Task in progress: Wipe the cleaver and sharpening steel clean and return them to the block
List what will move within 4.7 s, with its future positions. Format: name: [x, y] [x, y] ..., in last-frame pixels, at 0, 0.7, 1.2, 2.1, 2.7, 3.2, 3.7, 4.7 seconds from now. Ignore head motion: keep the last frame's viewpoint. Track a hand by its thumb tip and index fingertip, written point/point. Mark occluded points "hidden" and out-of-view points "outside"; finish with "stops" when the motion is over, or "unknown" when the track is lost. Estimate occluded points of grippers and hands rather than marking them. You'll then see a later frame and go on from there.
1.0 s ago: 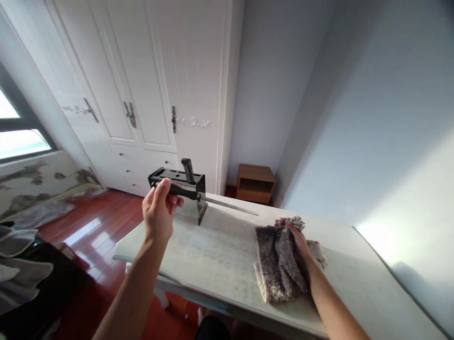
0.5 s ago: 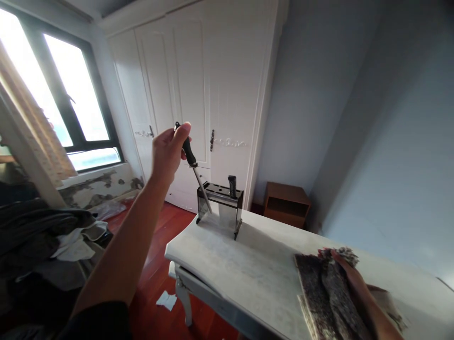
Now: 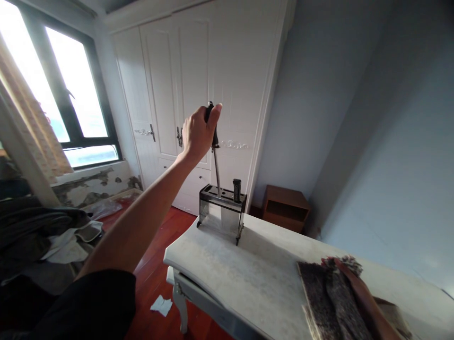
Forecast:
black-handled sharpening steel: [215, 144] [224, 155] [228, 153] [229, 153] [228, 157] [226, 173] [225, 184] [225, 187]
brown patterned towel: [335, 300] [330, 293] [329, 292] [330, 295] [330, 295] [332, 297] stops
left hand: [220, 105]/[214, 124] [236, 128]/[226, 136] [239, 128]/[230, 136] [241, 127]/[233, 135] [239, 132]/[232, 139] [233, 154]/[227, 159] [232, 170]/[225, 174] [226, 173]/[223, 173]

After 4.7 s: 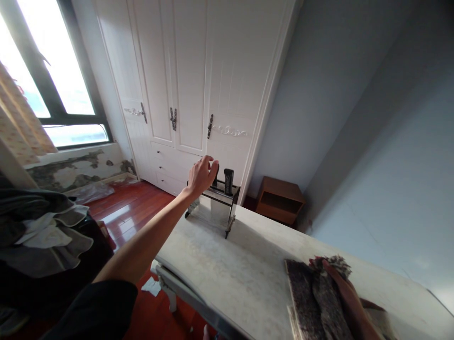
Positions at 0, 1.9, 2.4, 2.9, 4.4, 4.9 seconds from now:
brown patterned towel: [321, 298] outside outside outside outside outside
left hand: [217, 161]/[215, 162] [325, 300]/[319, 311] [327, 302]/[318, 311] [326, 304]/[317, 313] [326, 299]/[321, 306] [320, 305]/[313, 311]
right hand: [321, 263]/[316, 259] outside unknown

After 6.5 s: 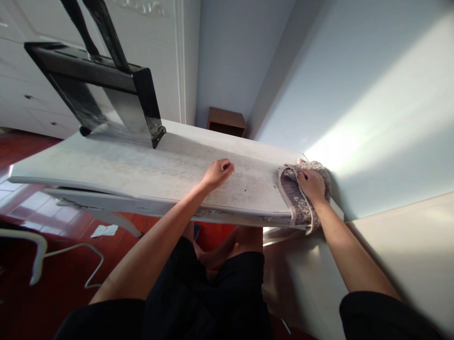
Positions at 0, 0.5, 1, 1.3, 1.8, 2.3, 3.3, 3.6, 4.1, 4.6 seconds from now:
brown patterned towel: [302, 195] [303, 195] [303, 195] [302, 195] [303, 197] [302, 197] [308, 187] [311, 187] [307, 168] [307, 168]
left hand: [234, 166]/[232, 174] [235, 166]/[233, 174] [234, 166]/[232, 172] [234, 165]/[233, 172] [234, 166]/[233, 173] [234, 167]/[231, 175] [235, 168]/[231, 176] [234, 169]/[231, 176] [190, 145]/[191, 156] outside
right hand: [301, 173]/[297, 172] [302, 173]/[297, 171] [301, 174]/[297, 171] [301, 174]/[296, 172] [300, 174]/[296, 172] [299, 175]/[296, 173] [302, 168]/[297, 167] [303, 170]/[299, 168] [276, 152]/[271, 152] [166, 124]/[180, 100]

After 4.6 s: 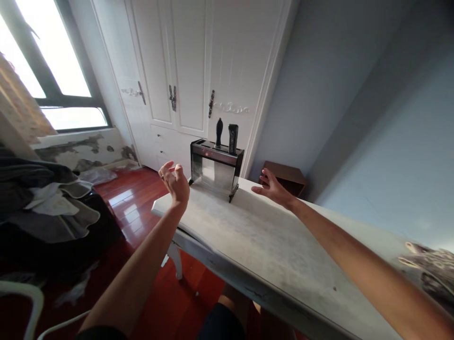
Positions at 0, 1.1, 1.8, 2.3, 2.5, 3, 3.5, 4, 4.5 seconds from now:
black-handled sharpening steel: [219, 133] [220, 133] [230, 134] [274, 137] [299, 141] [359, 149] [393, 164] [418, 170] [440, 175]
brown patterned towel: [433, 269] [433, 269] [433, 269] [433, 269] [433, 269] [433, 269] [433, 269] [433, 269] outside
black and clear knife block: [216, 169] [215, 168] [224, 170] [261, 176] [282, 178] [335, 191] [363, 202] [382, 207] [400, 214]
left hand: [176, 166]/[173, 163] [196, 168]/[199, 164] [204, 171]/[205, 170] [237, 175]/[239, 174] [256, 178]/[258, 176] [301, 188]/[305, 185] [326, 197]/[328, 187] [341, 205]/[344, 191] [354, 212]/[356, 196]
right hand: [252, 188]/[261, 168] [228, 180]/[235, 161] [244, 181]/[245, 165] [283, 189]/[282, 173] [309, 194]/[306, 179] [375, 208]/[370, 195] [405, 219]/[399, 207] [420, 231]/[406, 215] [436, 268]/[438, 260]

